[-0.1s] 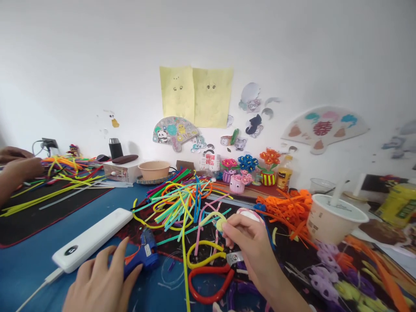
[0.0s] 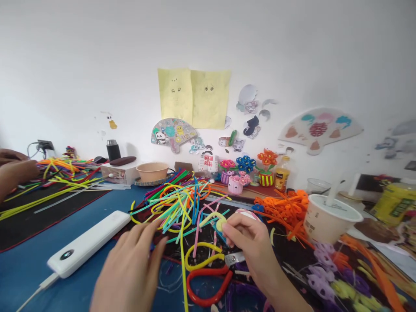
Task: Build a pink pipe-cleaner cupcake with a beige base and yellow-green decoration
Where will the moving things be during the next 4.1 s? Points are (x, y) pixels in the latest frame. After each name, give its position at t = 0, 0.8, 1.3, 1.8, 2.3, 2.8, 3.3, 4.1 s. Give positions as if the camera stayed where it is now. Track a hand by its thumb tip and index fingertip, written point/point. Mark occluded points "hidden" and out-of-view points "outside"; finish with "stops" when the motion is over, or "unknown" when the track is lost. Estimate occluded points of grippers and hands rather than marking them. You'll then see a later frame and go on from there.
yellow-green pipe-cleaner coil: (221, 224) (249, 213) (249, 213) (250, 212) (252, 210) (248, 213) (249, 210) (251, 205)
left hand: (164, 237)/(164, 225) (244, 206)/(240, 213) (244, 207)/(241, 215) (247, 207)/(242, 215) (248, 212)/(244, 218) (245, 206)/(243, 212) (246, 208)/(244, 217) (258, 207)/(248, 219)
right hand: (222, 224)/(226, 237) (251, 214)/(254, 222) (251, 214)/(252, 220) (253, 214)/(254, 219) (255, 212)/(255, 218) (250, 214)/(253, 222) (251, 212)/(253, 219) (253, 210)/(255, 221)

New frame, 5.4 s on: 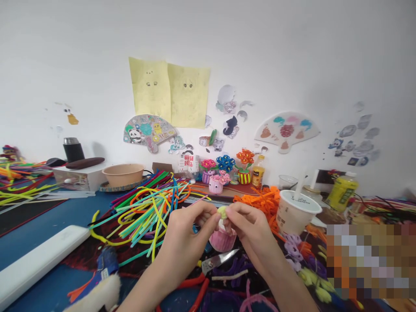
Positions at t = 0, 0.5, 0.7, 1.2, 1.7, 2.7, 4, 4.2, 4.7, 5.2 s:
yellow-green pipe-cleaner coil: (222, 212) (223, 216) (224, 218) (228, 224) (228, 224) (216, 219) (217, 237) (217, 243) (217, 247) (216, 232)
left hand: (219, 214)/(222, 226) (217, 218)/(218, 225) (219, 218)/(220, 230) (226, 223)/(219, 239) (230, 224)/(219, 240) (225, 226)/(213, 227) (221, 241)/(212, 247) (219, 241)/(212, 248) (218, 250)/(212, 254) (221, 235)/(212, 238)
right hand: (224, 209)/(224, 222) (223, 220)/(224, 223) (226, 221)/(227, 227) (231, 222)/(229, 232) (229, 223)/(228, 230) (222, 214)/(222, 226) (215, 228)/(215, 238) (212, 239)/(215, 244) (212, 245)/(213, 244) (213, 226)/(216, 231)

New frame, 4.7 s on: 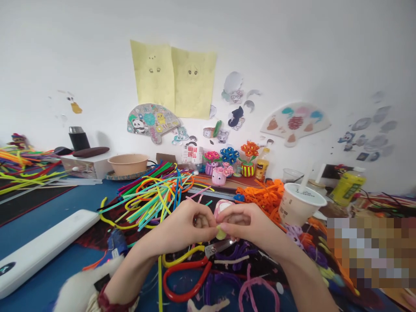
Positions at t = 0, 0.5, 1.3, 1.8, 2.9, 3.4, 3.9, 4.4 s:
yellow-green pipe-cleaner coil: (220, 233) (220, 219) (219, 211) (217, 220) (215, 227) (220, 215) (219, 223) (223, 228)
left hand: (222, 236)/(216, 239) (225, 222)/(215, 225) (220, 206)/(215, 216) (216, 210)/(212, 223) (209, 226)/(210, 235) (220, 215)/(219, 222) (216, 224)/(214, 231) (222, 232)/(216, 234)
right hand: (216, 231)/(216, 230) (217, 214)/(220, 219) (218, 207)/(219, 216) (217, 218)/(220, 227) (223, 219)/(220, 235) (223, 211)/(221, 221) (219, 217)/(222, 229) (220, 221)/(223, 234)

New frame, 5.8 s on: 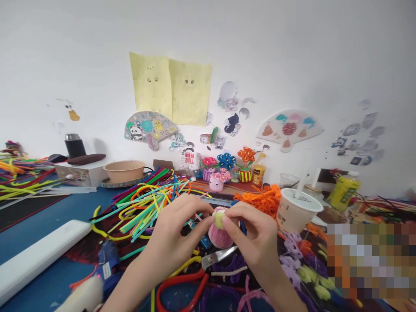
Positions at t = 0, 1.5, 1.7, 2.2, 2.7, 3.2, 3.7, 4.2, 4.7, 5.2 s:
left hand: (212, 216)/(214, 219) (207, 223)/(211, 220) (207, 224)/(211, 223) (207, 218)/(208, 220) (210, 214)/(212, 218) (211, 214)/(214, 223) (209, 214)/(213, 216) (208, 218)/(214, 221) (208, 221)/(215, 223) (208, 215)/(213, 217)

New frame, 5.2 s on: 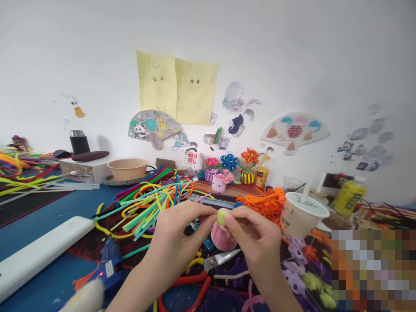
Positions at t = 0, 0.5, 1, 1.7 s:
right hand: (225, 216)/(223, 224) (229, 207)/(220, 219) (219, 216)/(217, 224) (217, 220)/(215, 220)

